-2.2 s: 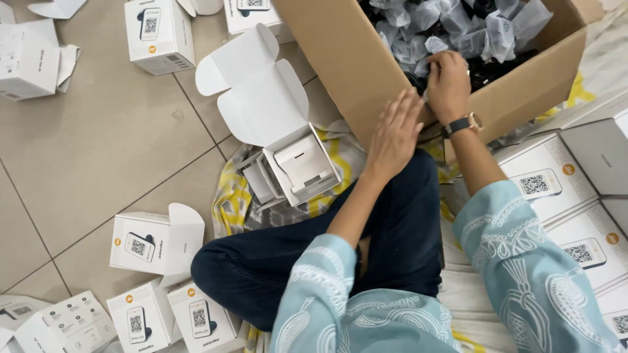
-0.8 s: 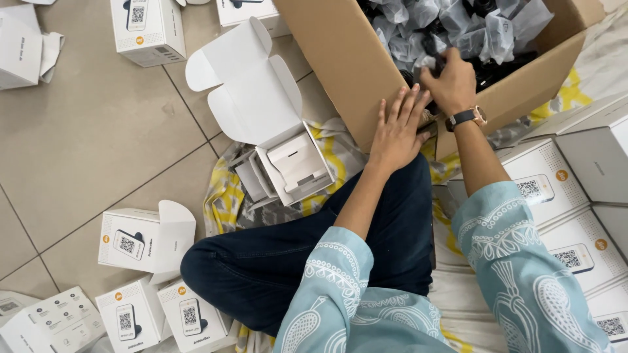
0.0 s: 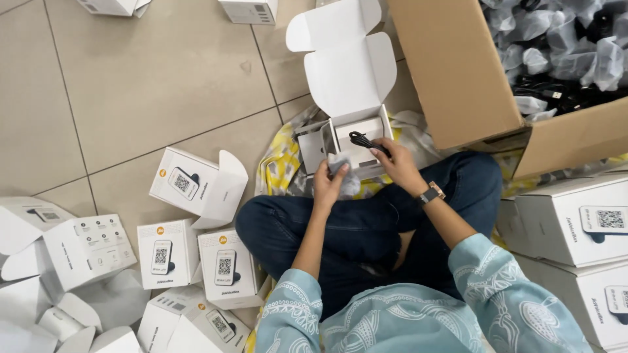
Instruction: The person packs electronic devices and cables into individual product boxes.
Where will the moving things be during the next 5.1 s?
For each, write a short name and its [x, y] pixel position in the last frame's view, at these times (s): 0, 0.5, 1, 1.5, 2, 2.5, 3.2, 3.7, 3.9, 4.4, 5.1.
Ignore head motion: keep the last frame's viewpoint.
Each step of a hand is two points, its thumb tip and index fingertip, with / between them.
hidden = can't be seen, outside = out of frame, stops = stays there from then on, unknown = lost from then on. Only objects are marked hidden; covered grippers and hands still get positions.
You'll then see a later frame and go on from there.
coiled black USB cable: [365, 142] [374, 152] [372, 137] stops
plastic-wrapped power adapter: [342, 169] [354, 167] [364, 160] [364, 168] [360, 173] [370, 179] [352, 171] [353, 167] [362, 152] [365, 144] [363, 142]
left hand: [352, 166]/[347, 161] [350, 174]/[339, 161] [374, 185]/[355, 158] [372, 187]/[356, 162] [352, 177]/[346, 156] [365, 194]/[367, 161] [362, 174]/[338, 156] [361, 174]/[340, 151] [360, 167]/[349, 136] [359, 149]/[359, 130] [356, 151]/[355, 128]
right hand: [372, 152]/[375, 144] [371, 150]/[361, 167] [364, 167]/[358, 156] [360, 173]/[357, 154] [365, 165]/[357, 163] [374, 183]/[367, 144] [369, 177]/[377, 178] [365, 178]/[371, 155] [362, 177]/[372, 155] [362, 192]/[369, 161] [362, 188]/[370, 159]

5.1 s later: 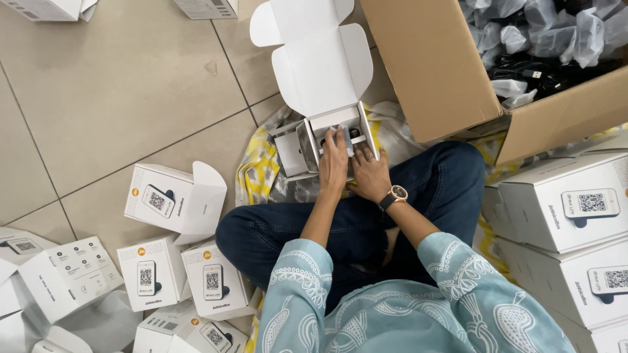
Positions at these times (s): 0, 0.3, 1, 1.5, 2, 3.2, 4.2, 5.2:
white cardboard insert: [292, 151] [292, 151] [292, 151] [292, 151] [292, 151] [342, 149] [339, 142] [337, 141]
left hand: [338, 150]/[336, 126] [340, 149]/[334, 127] [336, 145]/[332, 132] [343, 153]/[340, 150] [340, 149]/[333, 144] [326, 134]/[324, 139] [317, 115]/[315, 116] [319, 120]/[317, 119]
right hand: [348, 187]/[354, 156] [347, 186]/[355, 157] [347, 186]/[353, 150] [346, 186]/[353, 151] [346, 187]/[349, 147] [343, 184]/[345, 170] [345, 193]/[350, 181] [362, 148]/[350, 100]

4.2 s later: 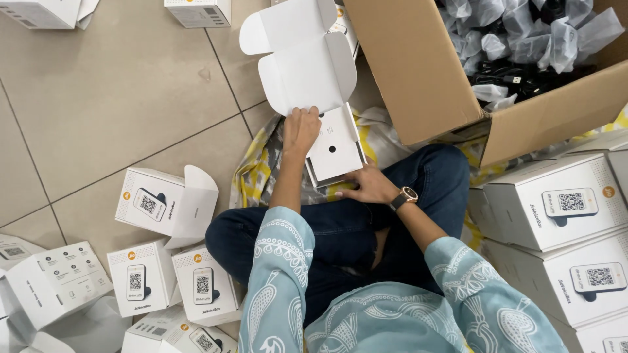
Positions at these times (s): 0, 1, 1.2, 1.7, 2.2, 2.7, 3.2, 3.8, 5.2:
left hand: [312, 117]/[310, 119] [314, 122]/[312, 121] [314, 122]/[310, 121] [311, 122]/[312, 122] [313, 127]/[313, 123] [324, 132]/[319, 121] [336, 167]/[323, 122] [317, 155]/[305, 120] [323, 120]/[293, 101]
right hand: [339, 195]/[345, 183] [356, 150]/[344, 103] [353, 152]/[339, 104] [357, 157]/[347, 103] [355, 156]/[351, 102] [357, 157]/[342, 106] [356, 154]/[343, 113] [353, 153]/[356, 117] [344, 152]/[355, 115]

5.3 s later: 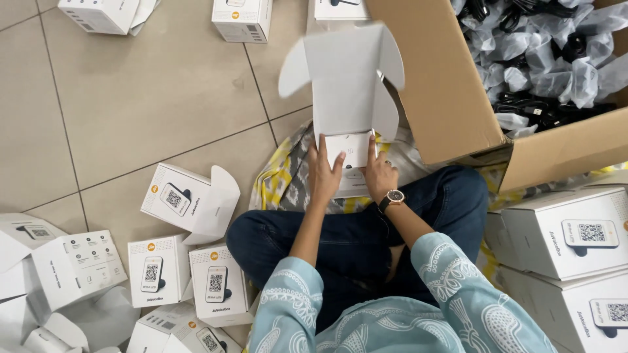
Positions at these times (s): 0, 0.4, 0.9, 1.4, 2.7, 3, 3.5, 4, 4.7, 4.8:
white JioVoiceBox product box: [346, 137] [354, 166] [353, 167] [355, 167] [351, 176] stops
left hand: [345, 154]/[320, 134] [344, 185]/[342, 176] [348, 189]/[339, 179] [344, 191]/[339, 183] [346, 183]/[316, 164] [352, 197]/[324, 188] [349, 195]/[334, 188] [347, 194]/[326, 186] [357, 205]/[338, 183] [359, 210]/[335, 182]
right hand: [361, 171]/[375, 137] [374, 165]/[402, 149] [381, 173]/[376, 170] [377, 178]/[375, 174] [365, 169]/[377, 147] [370, 182]/[377, 181] [373, 180]/[378, 183] [374, 181]/[381, 179] [368, 187]/[378, 178] [364, 192]/[379, 175]

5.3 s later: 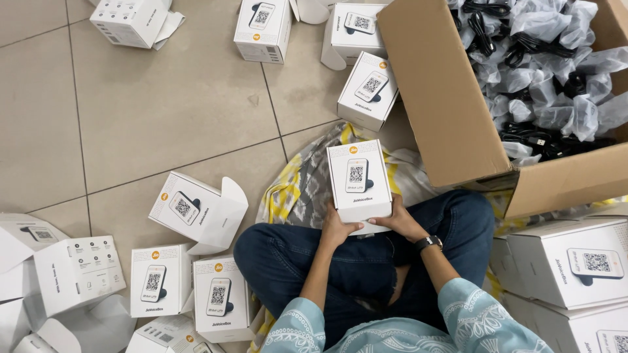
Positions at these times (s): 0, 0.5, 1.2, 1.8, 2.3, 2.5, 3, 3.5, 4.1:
white JioVoiceBox product box: [359, 182] [361, 182] [360, 178] [355, 173] [572, 325] outside [567, 265] stops
left hand: [364, 225]/[341, 196] [358, 219]/[336, 206] [365, 215]/[336, 198] [350, 207]/[344, 194] outside/[582, 301] outside outside outside [349, 220]/[348, 214]
right hand: [370, 221]/[387, 193] [370, 217]/[386, 200] [371, 214]/[385, 199] [406, 208]/[405, 192] outside outside outside outside [352, 221]/[351, 210]

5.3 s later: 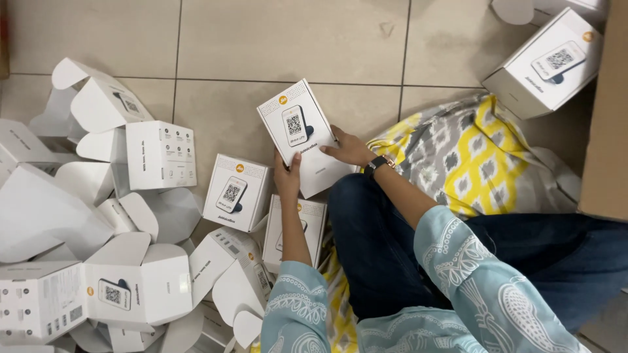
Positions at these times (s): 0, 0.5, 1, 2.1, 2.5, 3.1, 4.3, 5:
white JioVoiceBox product box: [302, 135] [503, 133] [508, 180] [580, 209] [599, 180] [539, 152] [524, 145] [522, 140]
white cardboard insert: hidden hidden hidden hidden [518, 178] [478, 162] [481, 154] [487, 158]
left hand: [299, 153]/[283, 143] [440, 149]/[412, 114] [450, 186]/[431, 174] [484, 207]/[464, 186] [534, 146]/[494, 99] [457, 180]/[481, 129] [453, 169]/[474, 129] [465, 160]/[481, 133]
right hand: [322, 147]/[330, 124] [470, 153]/[501, 128] [486, 193]/[481, 192] [454, 211]/[470, 193] [455, 210]/[468, 192] [456, 209]/[465, 198] [442, 203]/[460, 193] [441, 202]/[455, 191]

